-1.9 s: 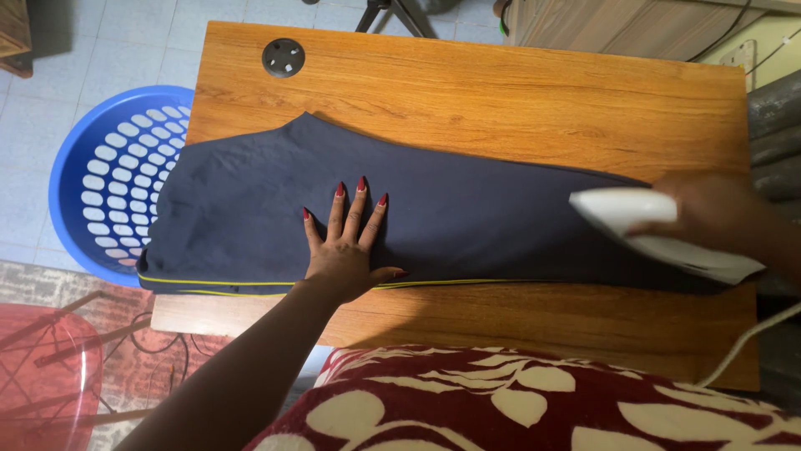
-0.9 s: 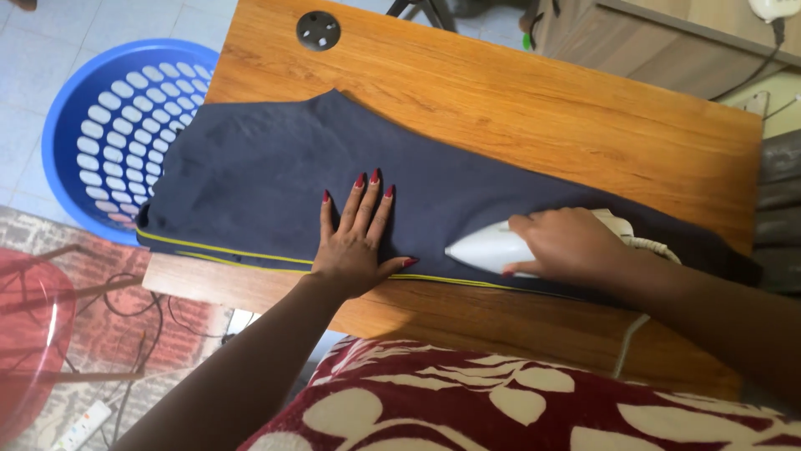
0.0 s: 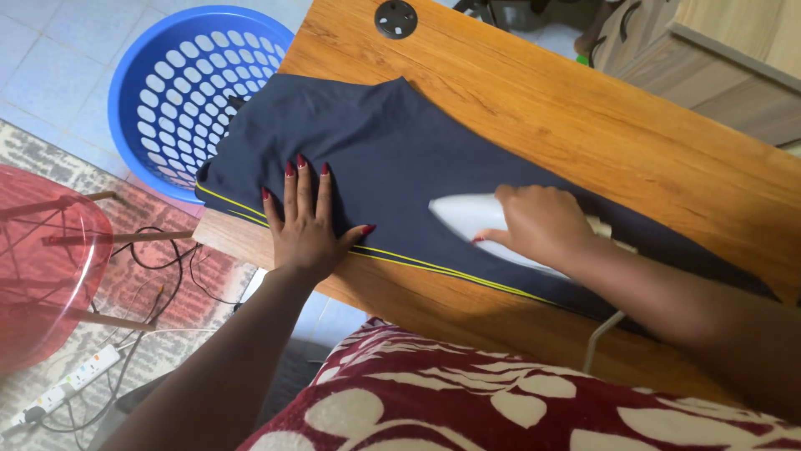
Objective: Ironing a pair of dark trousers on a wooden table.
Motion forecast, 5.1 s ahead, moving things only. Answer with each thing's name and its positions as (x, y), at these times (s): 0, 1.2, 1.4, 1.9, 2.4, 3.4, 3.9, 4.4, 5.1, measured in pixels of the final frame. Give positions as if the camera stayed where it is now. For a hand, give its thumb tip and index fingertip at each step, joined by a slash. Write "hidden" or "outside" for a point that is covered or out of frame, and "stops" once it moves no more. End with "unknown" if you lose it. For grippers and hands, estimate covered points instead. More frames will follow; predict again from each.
white electric iron: (513, 231) (430, 221) (434, 232) (446, 233) (496, 246) (538, 239) (518, 221) (548, 227) (618, 263)
dark navy trousers with yellow piping: (432, 200) (429, 186) (436, 194) (456, 198) (454, 199) (461, 218) stops
left hand: (372, 231)/(322, 166) (277, 206)/(280, 216) (272, 203)/(270, 228) (285, 215)/(274, 225) (286, 219)/(275, 226) (420, 294)/(419, 225) (442, 260)/(449, 192) (436, 272)/(446, 199) (435, 273)/(444, 197)
right hand: (473, 242)/(508, 211) (394, 234)/(423, 201) (401, 246)/(429, 211) (417, 254)/(441, 216) (466, 259)/(491, 225) (503, 232)/(543, 214) (490, 206)/(535, 190) (515, 221)/(553, 197) (586, 247)/(617, 228)

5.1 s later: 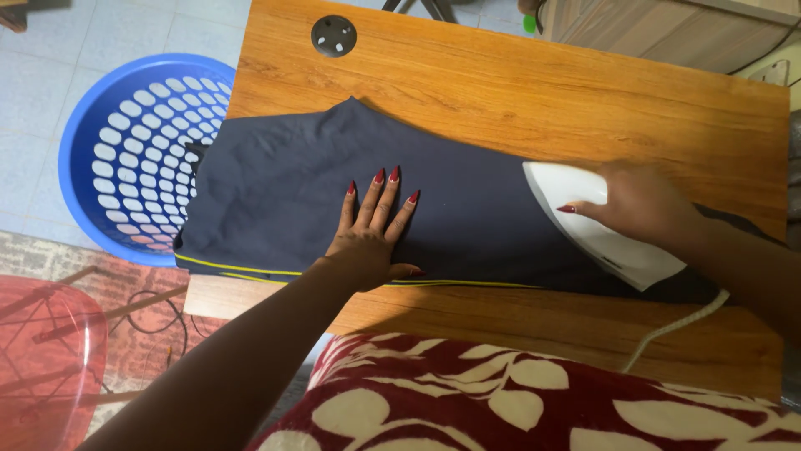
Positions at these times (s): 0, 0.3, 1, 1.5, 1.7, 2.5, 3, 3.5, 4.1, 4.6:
white electric iron: (598, 222) (618, 231) (699, 229) (618, 257) (627, 264) (676, 267) (549, 219) (503, 224) (468, 225) (454, 220)
left hand: (421, 270)/(414, 193) (421, 272)/(413, 194) (421, 269)/(413, 192) (459, 274)/(455, 204) (461, 269)/(455, 200) (457, 275)/(451, 206) (456, 273)/(451, 195) (428, 273)/(408, 185) (380, 276)/(358, 192) (362, 278)/(351, 210)
right hand: (564, 213)/(592, 187) (597, 229)/(623, 201) (727, 230)/(744, 214) (606, 261)/(623, 238) (603, 276)/(620, 248) (637, 259)/(675, 248) (519, 225)/(553, 198) (475, 228)/(508, 197) (438, 236)/(462, 207) (424, 211)/(448, 195)

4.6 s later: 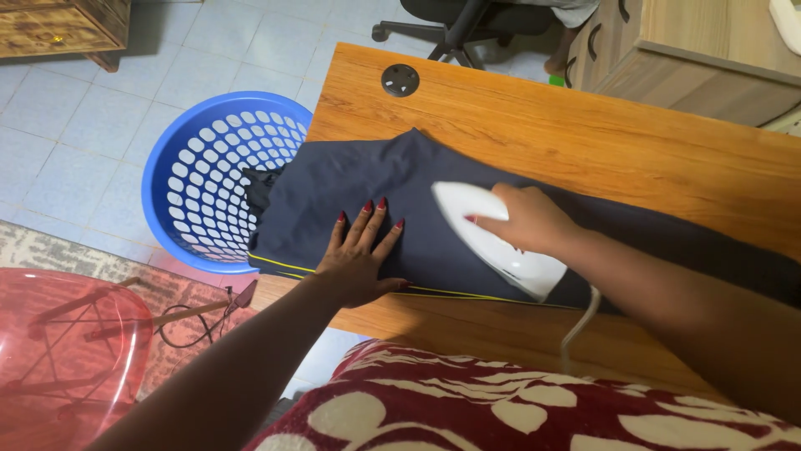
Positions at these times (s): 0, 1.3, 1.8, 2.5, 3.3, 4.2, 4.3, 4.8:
white electric iron: (498, 236) (433, 221) (400, 232) (450, 231) (434, 183) (522, 238) (537, 252) (606, 254)
left hand: (406, 286)/(399, 222) (382, 305)/(359, 245) (354, 319)/(343, 264) (346, 247)/(335, 203) (351, 236)/(326, 179) (387, 270)/(384, 212) (388, 271)/(385, 212) (384, 278)/(383, 217)
right hand: (472, 224)/(492, 213) (402, 204)/(434, 187) (371, 220)/(400, 197) (421, 208)/(452, 197) (412, 165)/(444, 150) (504, 216)/(533, 198) (514, 230)/(548, 217) (584, 231)/(614, 238)

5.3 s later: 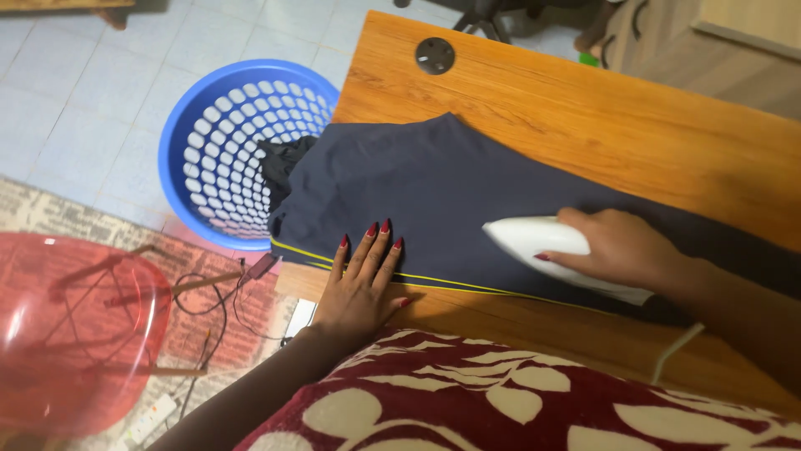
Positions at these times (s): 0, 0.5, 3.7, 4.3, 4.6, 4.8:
white electric iron: (566, 254) (456, 223) outside (768, 130) (780, 126) outside
left hand: (412, 298)/(398, 239) (387, 297)/(368, 242) (504, 311)/(518, 248) (542, 330)/(540, 264) (540, 334)/(534, 268) (540, 338)/(539, 270)
right hand: (541, 256)/(568, 239) (438, 226)/(465, 198) outside (750, 166)/(748, 130) (757, 156)/(765, 110) outside

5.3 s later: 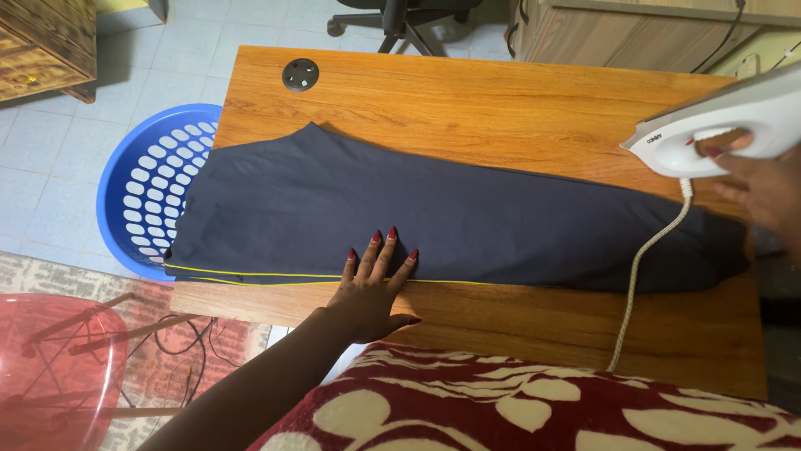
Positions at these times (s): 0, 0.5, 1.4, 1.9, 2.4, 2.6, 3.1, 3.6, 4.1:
dark navy trousers with yellow piping: (419, 219) (419, 219) (419, 219) (419, 219) (386, 207) (386, 206) (403, 207) (404, 210) (387, 215)
left hand: (419, 321)/(414, 253) (417, 322)/(414, 252) (410, 315)/(411, 250) (366, 308)/(362, 252) (316, 277)/(297, 224) (307, 275)/(294, 223) (378, 279)/(362, 222) (384, 293)/(369, 235) (444, 322)/(442, 254)
right hand: (718, 153)/(731, 135) (661, 223)/(682, 228) (677, 272)/(691, 251) (507, 268)/(520, 225) (476, 256)/(493, 211) (475, 252)/(494, 208) (620, 244)/(650, 217) (649, 231)/(677, 196) (632, 245)/(646, 221)

